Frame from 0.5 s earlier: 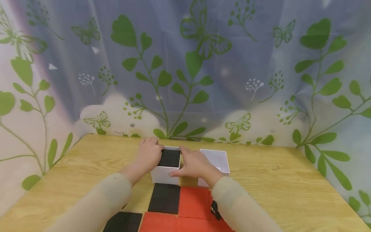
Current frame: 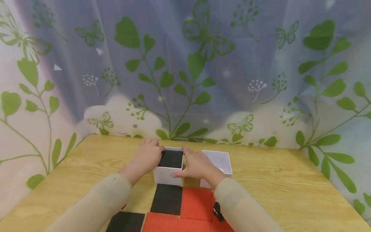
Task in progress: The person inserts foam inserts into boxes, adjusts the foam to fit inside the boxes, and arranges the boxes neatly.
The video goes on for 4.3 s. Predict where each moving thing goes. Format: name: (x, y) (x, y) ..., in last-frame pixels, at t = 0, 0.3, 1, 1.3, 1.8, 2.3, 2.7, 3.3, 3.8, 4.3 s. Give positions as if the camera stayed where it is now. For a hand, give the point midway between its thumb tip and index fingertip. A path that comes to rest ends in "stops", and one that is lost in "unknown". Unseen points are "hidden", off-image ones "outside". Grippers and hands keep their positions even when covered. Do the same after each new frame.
left hand: (163, 149) (164, 151) (160, 161) (159, 164) (160, 168) (156, 178) (146, 190) (136, 219) (134, 224) (135, 224)

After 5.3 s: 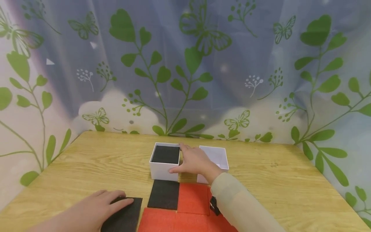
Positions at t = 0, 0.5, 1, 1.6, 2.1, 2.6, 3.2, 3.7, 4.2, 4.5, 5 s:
black foam square: (123, 215) (142, 194) (157, 176) (165, 160) (166, 157) stops
left hand: (132, 212) (149, 191) (162, 173) (167, 166) (166, 163) (167, 162) (173, 164) stops

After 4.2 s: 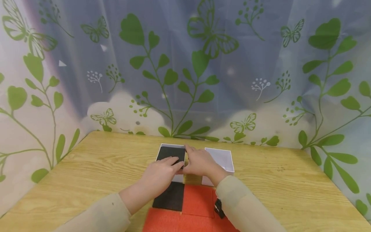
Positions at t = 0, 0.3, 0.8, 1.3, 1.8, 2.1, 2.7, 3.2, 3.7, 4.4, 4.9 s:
left hand: (180, 165) (181, 165) (180, 164) (175, 167) (174, 176) stops

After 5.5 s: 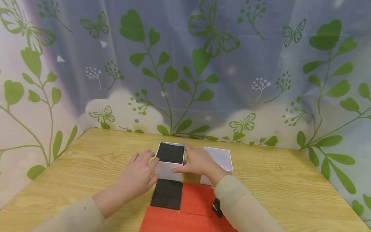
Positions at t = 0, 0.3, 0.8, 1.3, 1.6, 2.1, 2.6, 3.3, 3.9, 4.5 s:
left hand: (159, 164) (159, 164) (167, 163) (168, 161) (177, 164) (180, 163) (180, 162) (162, 149) stops

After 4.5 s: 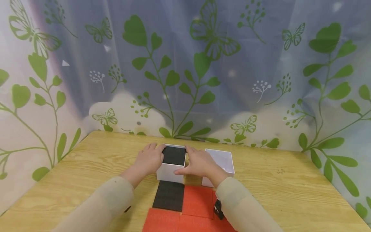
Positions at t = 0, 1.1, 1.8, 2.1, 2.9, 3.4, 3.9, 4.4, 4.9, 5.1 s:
left hand: (165, 148) (168, 149) (179, 149) (180, 150) (182, 163) (179, 165) (175, 165) (173, 164) stops

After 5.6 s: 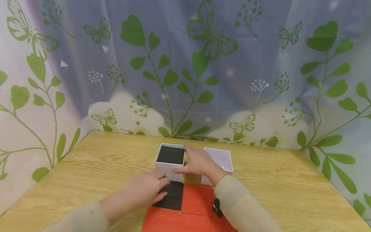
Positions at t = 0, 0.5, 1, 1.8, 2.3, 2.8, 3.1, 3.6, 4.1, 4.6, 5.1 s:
black foam square: (170, 196) (173, 196) (173, 195) (174, 193) (175, 185) (176, 183) (177, 180) (173, 169) (170, 157) stops
left hand: (168, 185) (173, 192) (173, 193) (174, 195) (173, 184) (170, 181) (171, 178) (168, 167) (170, 163) (171, 166) (173, 164)

